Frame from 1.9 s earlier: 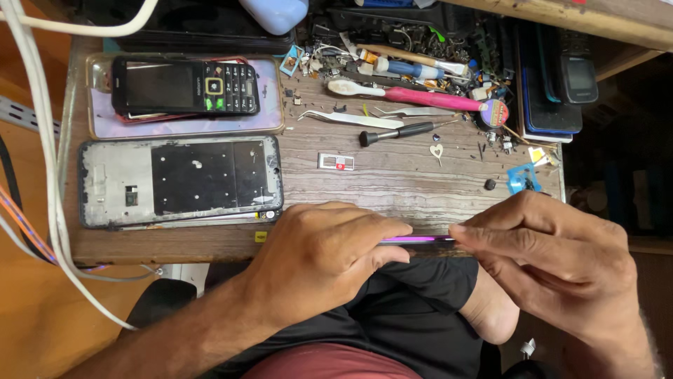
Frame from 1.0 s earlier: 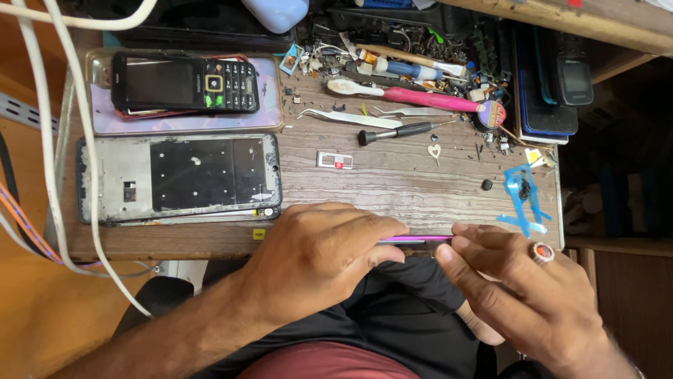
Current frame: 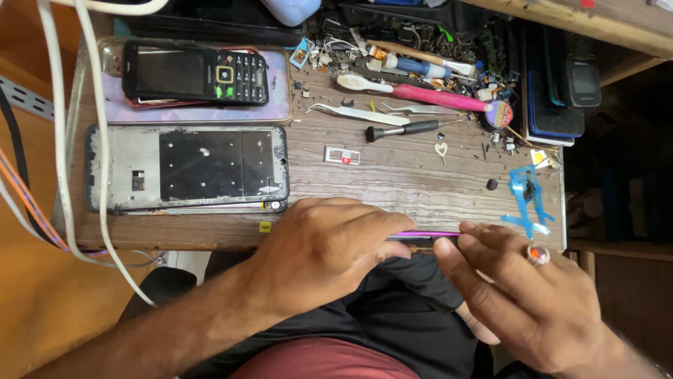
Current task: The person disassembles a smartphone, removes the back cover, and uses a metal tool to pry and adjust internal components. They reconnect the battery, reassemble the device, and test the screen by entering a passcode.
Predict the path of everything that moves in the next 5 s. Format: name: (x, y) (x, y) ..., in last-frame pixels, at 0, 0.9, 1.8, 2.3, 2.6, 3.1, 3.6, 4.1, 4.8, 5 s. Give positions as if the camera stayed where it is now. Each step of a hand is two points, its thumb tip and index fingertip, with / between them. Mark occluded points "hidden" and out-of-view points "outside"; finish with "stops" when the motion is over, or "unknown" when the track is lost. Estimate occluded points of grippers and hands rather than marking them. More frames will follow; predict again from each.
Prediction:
smartphone body: (397, 239) (427, 242) hidden hidden (394, 244) (387, 246) (365, 239) (440, 188) (372, 232) (410, 267)
purple phone back cover: (404, 234) (430, 235) (443, 254) (428, 244) (407, 237) (394, 237) (370, 226) (459, 162) (390, 209) (415, 241)
thin metal pry blade: hidden hidden hidden hidden (476, 199) (483, 214) (542, 191) (608, 166) (466, 200) (436, 207)
left hand: (403, 256)/(404, 227) (406, 251)/(381, 242) (388, 260)/(395, 244) (361, 260)/(366, 241) (363, 251)/(368, 233) (338, 243)/(346, 232) (309, 239)/(326, 225) (403, 252)/(318, 102) (428, 263)/(372, 137) (444, 279)/(428, 172)
right hand: (459, 278)/(446, 239) (455, 269)/(445, 243) (448, 290)/(437, 259) (446, 259)/(449, 249) (462, 200)/(483, 187) (464, 214)/(496, 205) (471, 202)/(501, 198) (579, 169)/(600, 177) (440, 229)/(437, 205) (464, 257)/(473, 213)

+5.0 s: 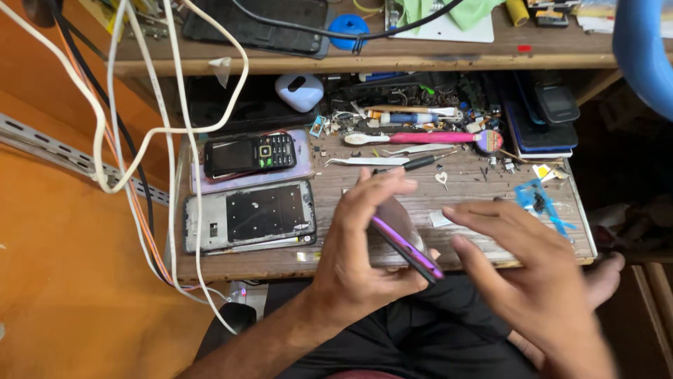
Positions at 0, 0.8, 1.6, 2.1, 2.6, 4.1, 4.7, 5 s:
smartphone body: (402, 251) (458, 190) (396, 201) (387, 196) (388, 195) (383, 201) (374, 198) (376, 201)
purple phone back cover: (402, 232) (467, 171) (398, 195) (390, 190) (396, 190) (398, 195) (383, 185) (381, 178)
left hand: (438, 263)/(389, 180) (443, 255)/(359, 142) (415, 221)/(363, 151) (422, 225)/(348, 148) (425, 234)/(335, 149) (423, 258)/(335, 151) (420, 250)/(331, 154) (422, 252)/(332, 151)
right hand: (457, 248)/(454, 211) (501, 235)/(526, 216) (459, 263)/(451, 227) (454, 258)/(443, 233) (452, 260)/(452, 236) (412, 225)/(388, 163) (389, 203)/(351, 147) (385, 188)/(362, 151)

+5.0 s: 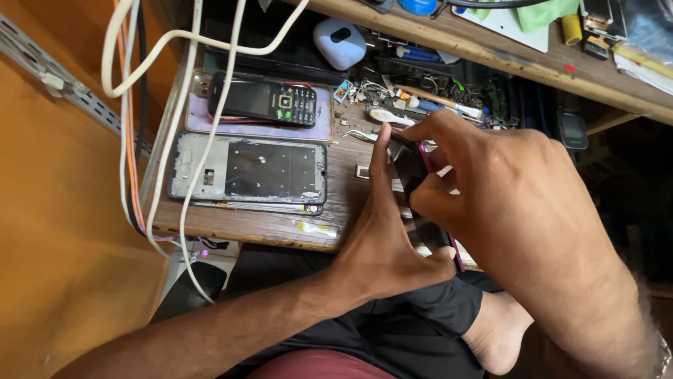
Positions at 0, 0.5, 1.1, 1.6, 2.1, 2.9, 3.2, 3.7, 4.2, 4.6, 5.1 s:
smartphone body: (417, 195) (418, 203) (406, 199) (399, 203) (402, 206) (405, 208) (405, 208) (403, 206) (403, 208) (405, 206) (402, 200)
purple phone back cover: (430, 171) (435, 213) (412, 193) (404, 191) (419, 185) (466, 187) (472, 187) (480, 187) (477, 194) (480, 189) (469, 193)
left hand: (451, 258)/(377, 130) (442, 255)/(372, 135) (435, 242)/(384, 134) (414, 239)/(391, 138) (410, 239)/(413, 155) (398, 238)/(420, 170) (397, 236)/(421, 172) (395, 232)/(420, 177) (393, 227)/(419, 186) (392, 221)/(421, 187) (385, 206)/(432, 183)
right hand: (438, 183)/(421, 136) (422, 166)/(412, 135) (448, 272)/(440, 185) (437, 264)/(431, 206) (449, 260)/(443, 203) (513, 251)/(465, 222) (523, 251)/(468, 225) (527, 258)/(471, 228) (511, 268)/(474, 233) (522, 249)/(476, 227) (500, 259)/(472, 239)

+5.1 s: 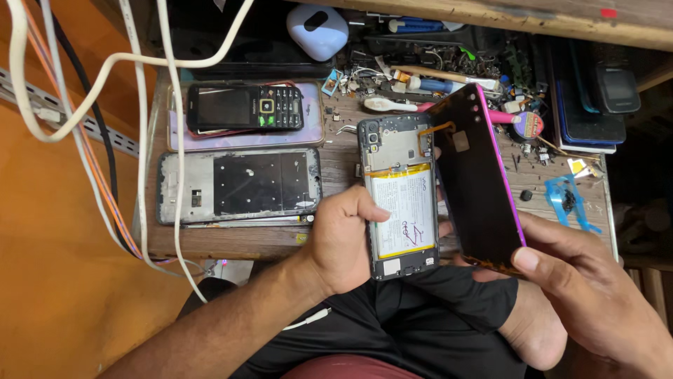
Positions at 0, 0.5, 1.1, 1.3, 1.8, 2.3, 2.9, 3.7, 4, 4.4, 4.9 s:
smartphone body: (399, 198) (397, 197) (404, 198) (403, 199) (404, 201) (397, 197) (376, 189) (432, 243) stops
purple phone back cover: (478, 181) (474, 181) (456, 189) (449, 184) (443, 208) (451, 178) (466, 198) (493, 176) stops
left hand: (378, 208)/(433, 174) (379, 210)/(429, 164) (385, 218)/(417, 190) (385, 220)/(421, 185) (388, 223)/(422, 185) (380, 211)/(416, 179) (359, 204)/(407, 147) (407, 258)/(438, 179) (409, 256)/(433, 184) (415, 255)/(432, 198) (412, 257)/(433, 202)
right hand: (517, 256)/(486, 232) (493, 243)/(492, 181) (439, 181)/(450, 151) (437, 178)/(449, 152) (437, 176)/(456, 158) (464, 188)/(506, 161) (490, 195)/(516, 175) (482, 209)/(467, 158) (464, 221)/(465, 178) (457, 215)/(468, 177) (454, 214)/(463, 180)

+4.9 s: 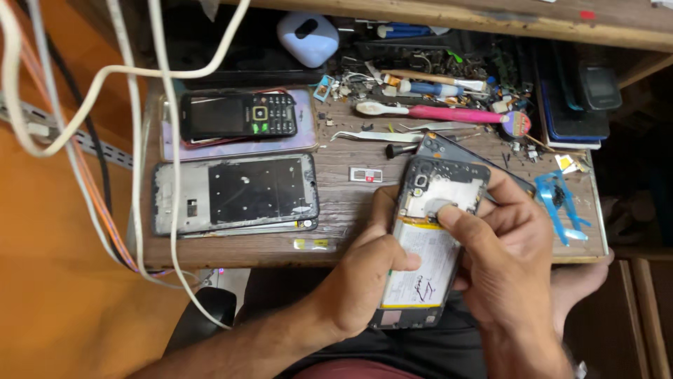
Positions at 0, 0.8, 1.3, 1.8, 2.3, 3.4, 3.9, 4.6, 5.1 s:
smartphone body: (428, 243) (335, 240) (307, 288) (305, 293) (310, 303) (319, 305) (373, 284) (411, 247) (415, 247)
purple phone back cover: (484, 165) (484, 165) (484, 165) (463, 181) (399, 204) (423, 213) stops
long metal tweezers: (376, 136) (376, 136) (376, 136) (376, 136) (376, 136) (372, 112) (479, 95) (522, 290) (523, 282)
left hand: (409, 254)/(428, 199) (328, 272)/(359, 176) (290, 292)/(330, 226) (294, 300)/(341, 232) (295, 307)/(347, 245) (312, 316)/(356, 259) (402, 318)/(363, 184) (444, 282)/(400, 154) (447, 281)/(406, 154)
right hand: (449, 210)/(456, 176) (512, 168)/(515, 144) (458, 94)/(457, 84) (479, 233)/(492, 169) (419, 254)/(427, 210) (362, 126)/(368, 103) (483, 86)/(474, 68) (501, 290)/(512, 268) (488, 278)/(520, 262)

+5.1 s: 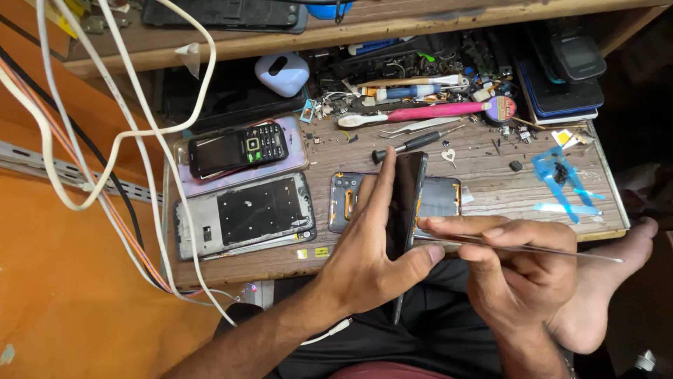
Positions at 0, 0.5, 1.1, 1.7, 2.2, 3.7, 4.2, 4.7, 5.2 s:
long metal tweezers: (515, 247) (516, 249) (514, 250) (518, 247) hidden (523, 256) (525, 257) (525, 256) (536, 249)
left hand: (436, 257)/(384, 150) (435, 254)/(385, 150) (431, 251)/(380, 153) (430, 255)/(378, 158) (424, 212)/(396, 167) (426, 269)/(369, 172) (426, 268)/(369, 173) (424, 270)/(367, 173) (423, 264)/(367, 170)
right hand: (472, 247)/(499, 228) (471, 246)/(503, 234) (466, 244)/(504, 230) (471, 246)/(498, 234) (469, 165)/(501, 150) (462, 248)/(502, 244) (465, 245)/(504, 244) (464, 244)/(502, 242) (490, 251)/(514, 240)

